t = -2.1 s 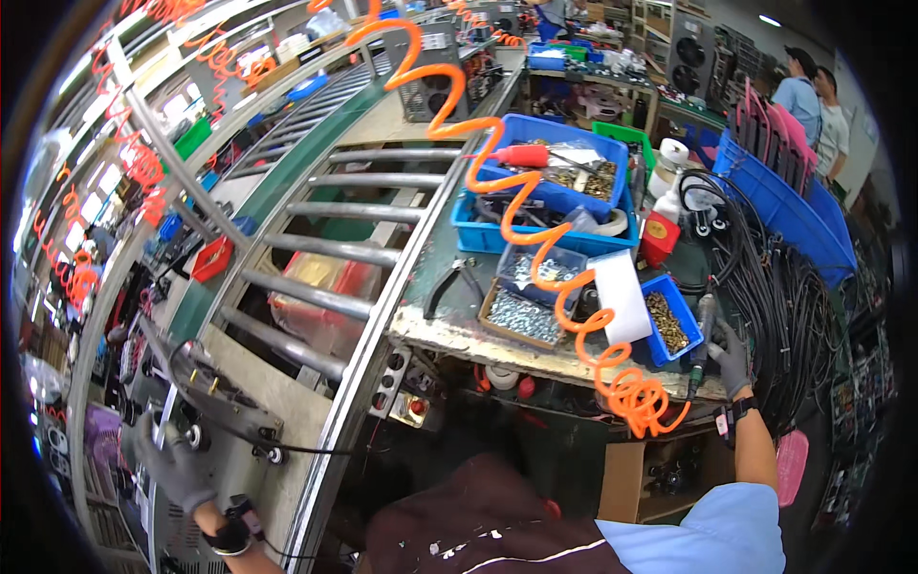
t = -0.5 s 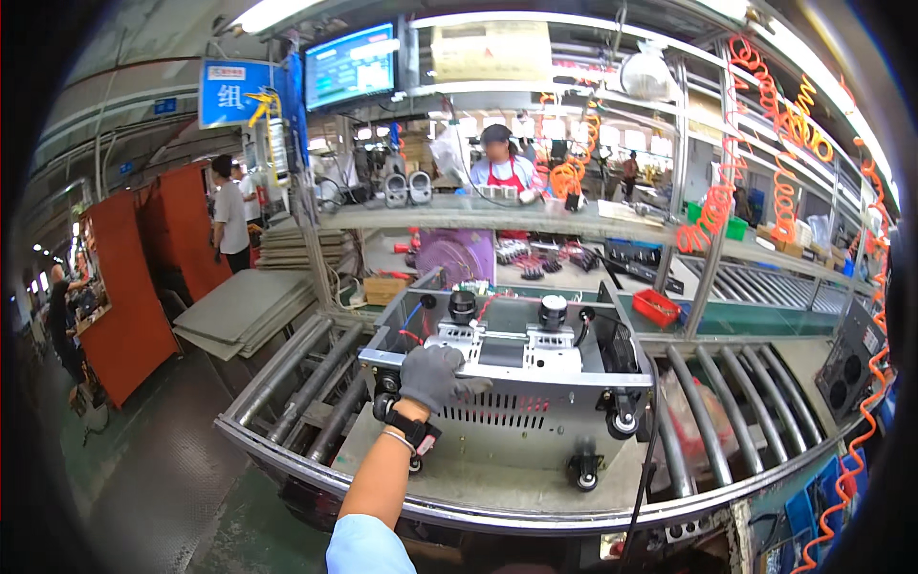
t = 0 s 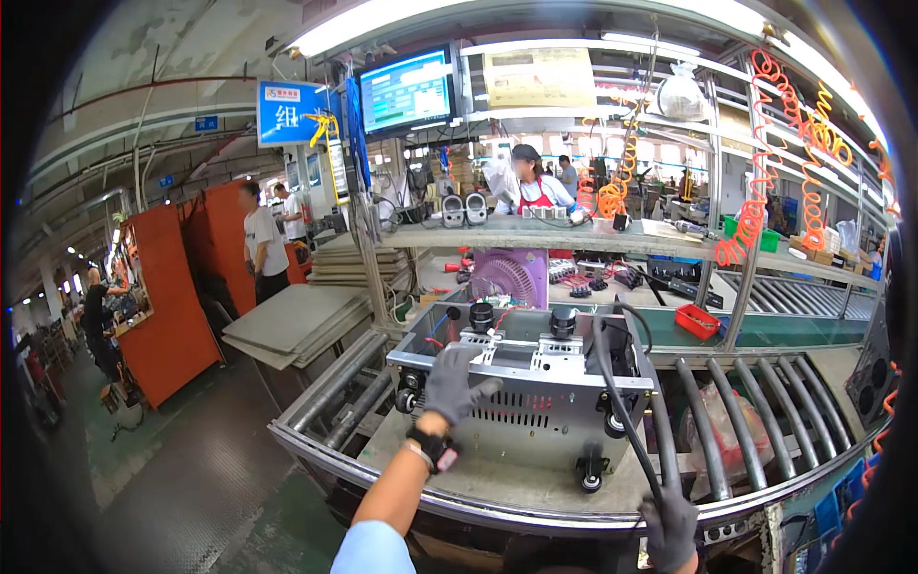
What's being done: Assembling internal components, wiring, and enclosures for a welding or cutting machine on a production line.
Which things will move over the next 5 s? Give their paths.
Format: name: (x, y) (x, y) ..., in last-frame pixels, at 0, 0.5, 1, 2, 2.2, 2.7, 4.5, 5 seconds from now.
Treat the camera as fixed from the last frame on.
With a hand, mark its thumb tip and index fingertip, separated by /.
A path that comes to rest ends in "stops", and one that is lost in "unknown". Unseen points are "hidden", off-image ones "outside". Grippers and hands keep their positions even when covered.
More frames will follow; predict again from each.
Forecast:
grey welding machine with casters and compressor: (519, 385) (519, 385) (519, 385) (493, 382) (480, 372) (456, 367) (462, 329) (462, 329)
black power cord: (620, 402) (471, 343) (504, 349) (504, 349) hidden hidden hidden hidden
left hand: (501, 388)/(476, 356) (369, 446)/(381, 441) (492, 383)/(481, 361) (537, 372)/(525, 376) (426, 364)/(420, 367) (355, 351)/(352, 355) unknown
right hand: (647, 509)/(647, 500) (516, 519)/(504, 490) outside/(596, 561) outside outside outside outside outside/(594, 567)

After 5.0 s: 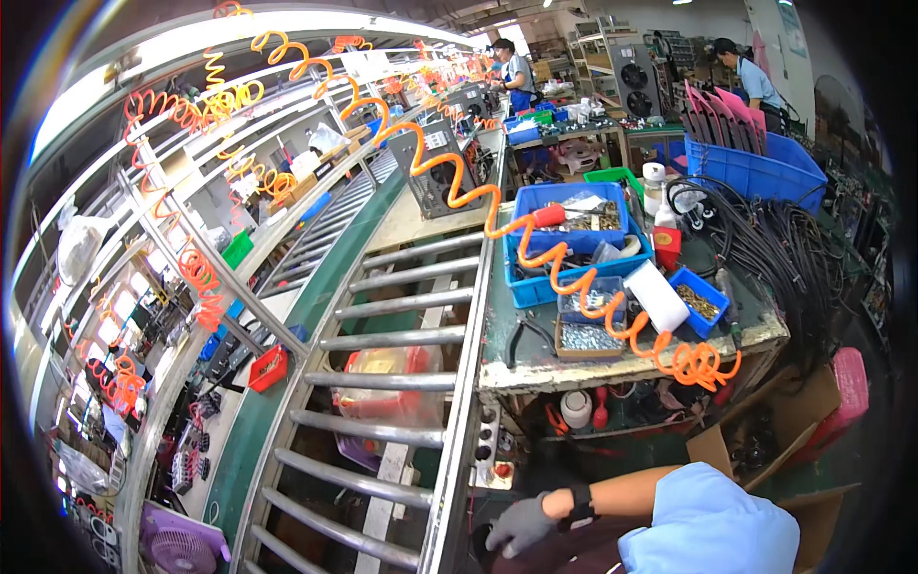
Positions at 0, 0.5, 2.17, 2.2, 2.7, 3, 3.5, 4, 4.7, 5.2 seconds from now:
open welding machine with circuit boards: (438, 165) (438, 165) (419, 195) (417, 197) (395, 231) (377, 261) (356, 319) (359, 398) (333, 398) (355, 395)
right hand: (510, 557)/(491, 549) (384, 302)/(380, 309) (425, 156)/(432, 155) (423, 159)/(430, 159) (379, 203)/(389, 199) (354, 246)/(366, 242) (351, 312)/(344, 276) (415, 253)/(417, 257) (415, 312)/(432, 311) (415, 341)/(418, 302)

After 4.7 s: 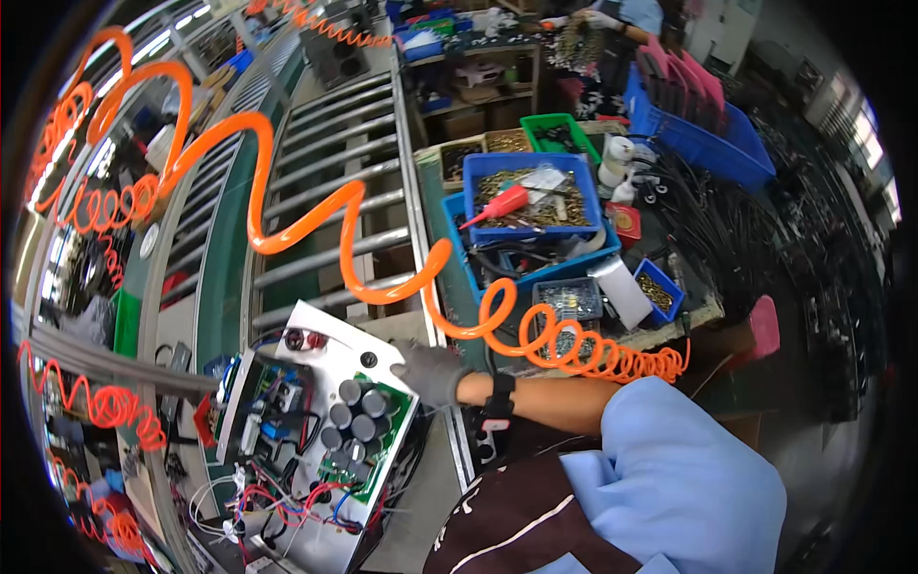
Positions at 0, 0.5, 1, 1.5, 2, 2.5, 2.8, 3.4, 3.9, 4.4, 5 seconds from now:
open welding machine with circuit boards: (308, 445) (339, 414) stops
left hand: outside outside outside outside (373, 565)/(363, 569) outside outside outside (409, 540)/(394, 545) (418, 551)/(407, 559) (444, 552)/(431, 559)
right hand: (394, 370)/(405, 354) (455, 455)/(422, 393) (653, 148)/(646, 143) (609, 177)/(608, 180) (610, 176)/(608, 176) (626, 170)/(627, 173) (618, 185)/(609, 184) (639, 169)/(635, 166) (622, 186)/(622, 179) (615, 180)/(616, 181) (621, 187)/(623, 189)

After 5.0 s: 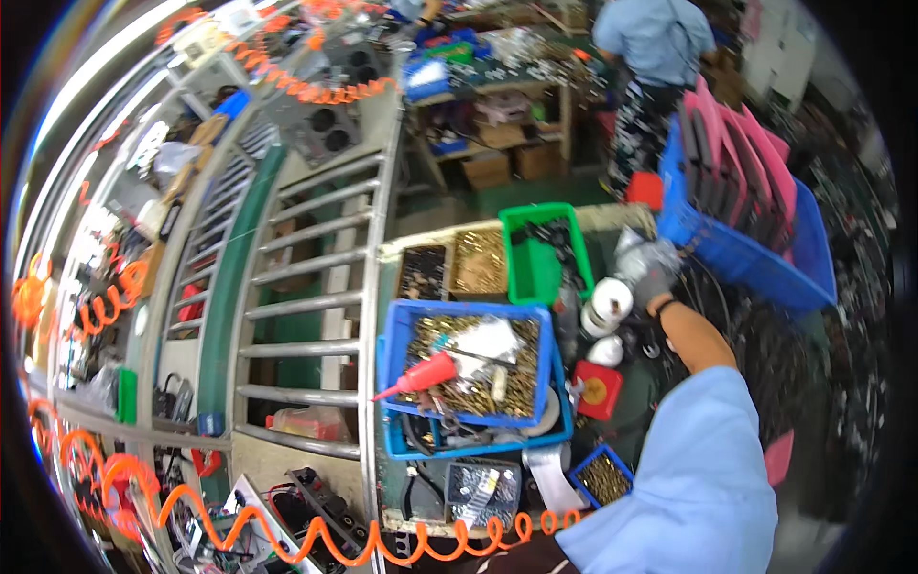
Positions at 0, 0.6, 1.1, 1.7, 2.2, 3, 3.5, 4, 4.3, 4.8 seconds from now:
open welding machine with circuit boards: (280, 524) (280, 524) (280, 524) (280, 524) (280, 524) (280, 524) (280, 524) (275, 543) stops
bunch of white cable ties: hidden hidden hidden hidden hidden hidden hidden (721, 223) (330, 563) (236, 441)
right hand: (636, 295)/(639, 294) (646, 288)/(650, 277) (657, 289)/(653, 279) (652, 285)/(652, 284) (647, 272)/(652, 268) (652, 256)/(654, 259) (678, 237)/(684, 245) (733, 282)/(716, 275) outside (251, 454)/(254, 457)

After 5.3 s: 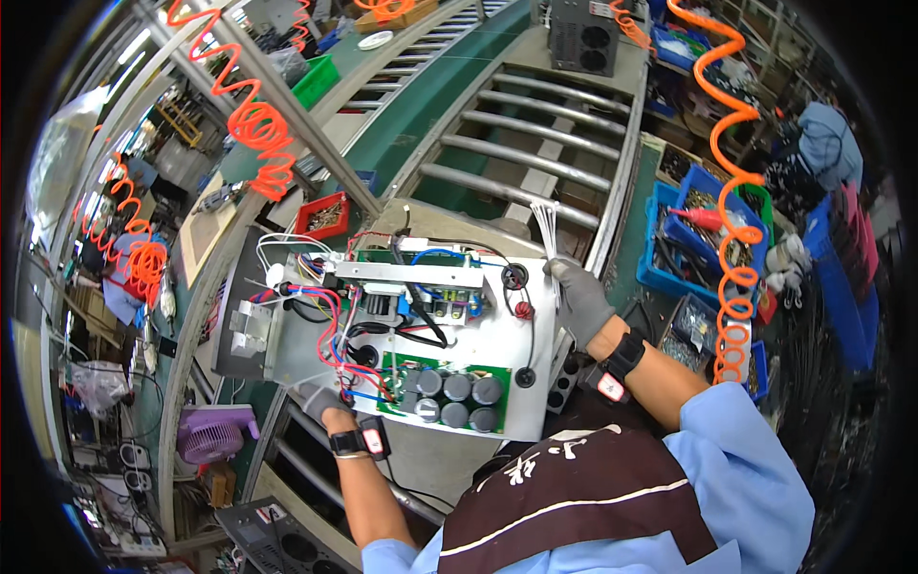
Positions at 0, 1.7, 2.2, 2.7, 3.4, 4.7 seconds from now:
open welding machine with circuit boards: (394, 330) (416, 281) (426, 336) (406, 333) stops
bunch of white cable ties: (546, 232) (545, 328) (601, 351) (549, 371) (506, 351) (485, 334)
single white cable tie: hidden hidden hidden hidden (588, 240) (571, 323)
red wire-wound ferrite ring: (524, 310) (524, 310) (524, 310) (524, 310) hidden (539, 327)
left hand: (295, 383)/(303, 375) (535, 350)/(542, 351) (577, 359)/(557, 357) (558, 367)/(545, 368) (524, 348)/(489, 346) (503, 335)/(518, 336)
right hand: (548, 266)/(543, 269) (556, 294)/(553, 294) (579, 309)/(572, 314) (570, 368)/(555, 363) (586, 259)/(579, 258) (592, 327)/(584, 320)

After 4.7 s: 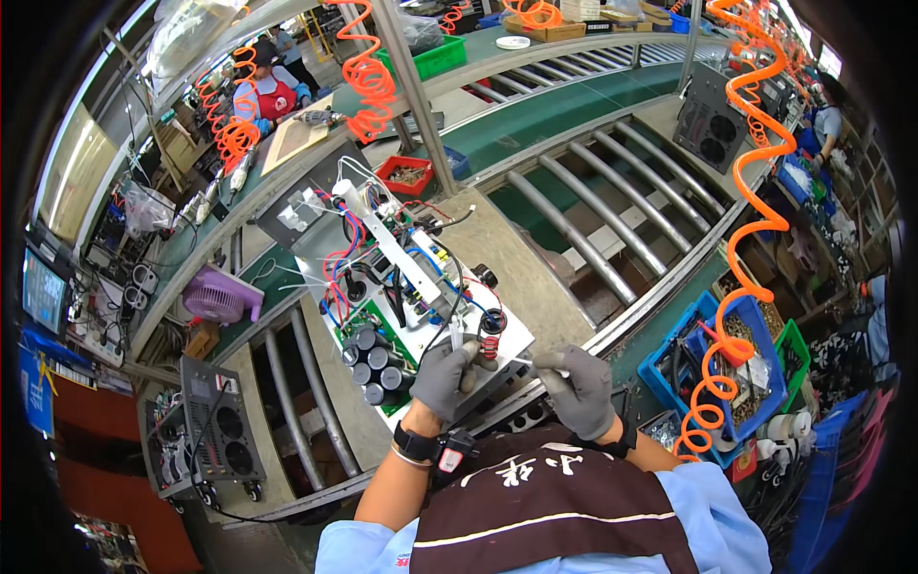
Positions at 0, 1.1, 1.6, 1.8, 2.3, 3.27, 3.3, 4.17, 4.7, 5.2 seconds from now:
bunch of white cable ties: (459, 333) (460, 319) (468, 324) (463, 328) (476, 397) (448, 355) (447, 356) (454, 358) (444, 361) (447, 350)
single white cable tie: (525, 362) (488, 370) (505, 380) (539, 352) (515, 360) (512, 359) (511, 359) hidden hidden (482, 322)
red wire-wound ferrite ring: (489, 346) (483, 341) (493, 343) (494, 343) (495, 350) (504, 340) (504, 339) (474, 327) (476, 327) (466, 327)
left hand: (472, 341)/(486, 350) (468, 331)/(473, 338) (470, 336)/(480, 340) (469, 333)/(478, 342) (475, 335)/(488, 340) (462, 352)/(472, 353) (462, 353)/(472, 354) (483, 354)/(477, 358) (474, 349)/(458, 340) (462, 341)/(458, 337)
right hand: (543, 376)/(537, 365) (497, 390)/(491, 381) (501, 381)/(494, 368) (529, 353)/(519, 341) (510, 364)/(506, 350) (498, 373)/(495, 357) (498, 371)/(494, 356) (473, 358)/(463, 334) (464, 362)/(454, 327) (512, 347)/(486, 324)

